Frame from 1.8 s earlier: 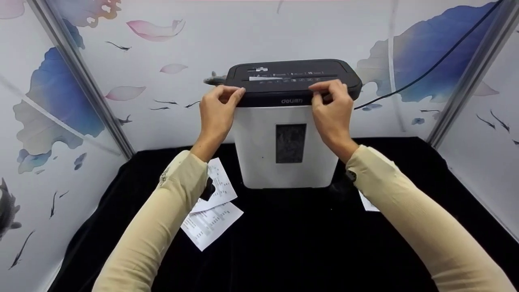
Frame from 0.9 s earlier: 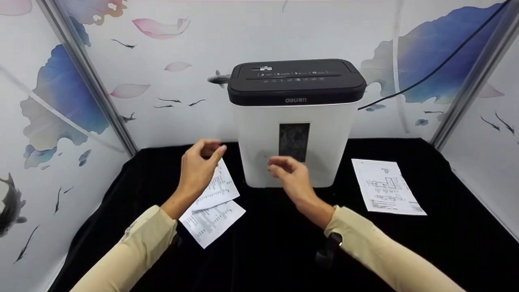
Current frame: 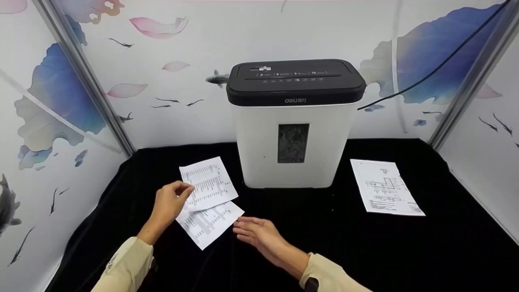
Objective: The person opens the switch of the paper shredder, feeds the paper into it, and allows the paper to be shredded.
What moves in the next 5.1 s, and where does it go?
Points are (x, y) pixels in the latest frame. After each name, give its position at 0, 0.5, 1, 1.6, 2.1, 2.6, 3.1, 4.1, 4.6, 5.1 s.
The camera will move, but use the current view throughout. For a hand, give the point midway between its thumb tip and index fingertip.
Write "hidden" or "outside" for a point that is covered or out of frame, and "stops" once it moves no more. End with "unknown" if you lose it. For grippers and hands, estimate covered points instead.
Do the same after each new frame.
printed paper sheet with table: (210, 223) (210, 223) (209, 222) (217, 217) (221, 220) (228, 232) (247, 233) (269, 206) (278, 191) (283, 180)
left hand: (197, 188) (184, 192) (181, 197) (185, 206) (191, 214) (197, 233) (215, 244) (231, 218) (239, 204) (242, 191)
right hand: (243, 221) (239, 228) (236, 228) (233, 231) (239, 233) (254, 244) (281, 243) (310, 218) (320, 206) (323, 194)

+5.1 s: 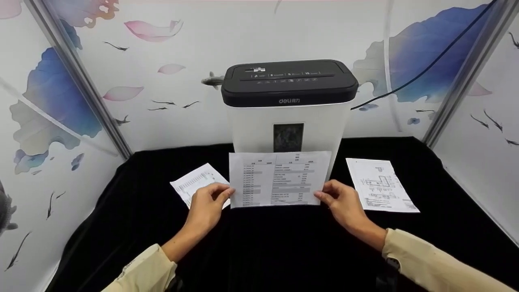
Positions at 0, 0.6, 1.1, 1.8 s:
printed paper sheet with table: (278, 179) (281, 156) (281, 126) hidden
left hand: (238, 191) (237, 167) (236, 140) unknown
right hand: (319, 193) (322, 170) (324, 142) unknown

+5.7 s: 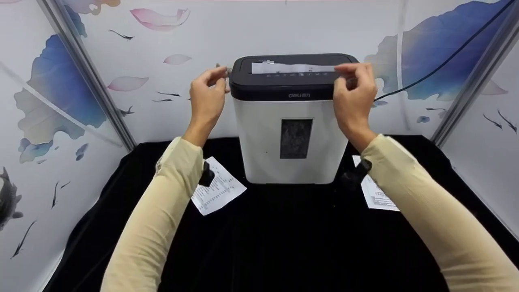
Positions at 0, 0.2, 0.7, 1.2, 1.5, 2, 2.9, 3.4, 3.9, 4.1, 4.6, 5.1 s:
printed paper sheet with table: (217, 187) (217, 187) (217, 187) (217, 187) (217, 187) (213, 185) (219, 188) (226, 186) (233, 185) (238, 184) (253, 177) (263, 163)
left hand: (229, 77) (217, 92) (205, 124) (204, 152) (198, 161) (196, 172) (192, 179) (194, 178) (199, 188) (205, 190) (218, 188) (227, 180)
right hand: (341, 77) (325, 97) (281, 148) (246, 186) (241, 197) (241, 201) (237, 206) (250, 200) (262, 198) (273, 190) (293, 184) (306, 170)

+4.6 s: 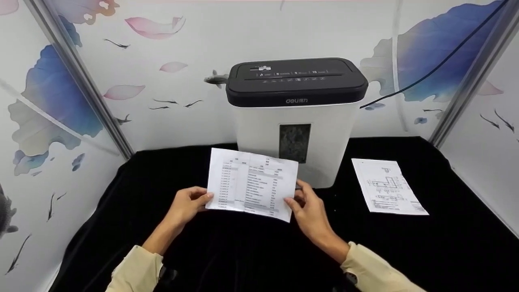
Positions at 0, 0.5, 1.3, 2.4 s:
printed paper sheet with table: (252, 184) (262, 170) (285, 140) (301, 49)
left hand: (217, 195) (226, 187) (243, 149) (253, 67)
right hand: (292, 189) (306, 175) (330, 136) (350, 52)

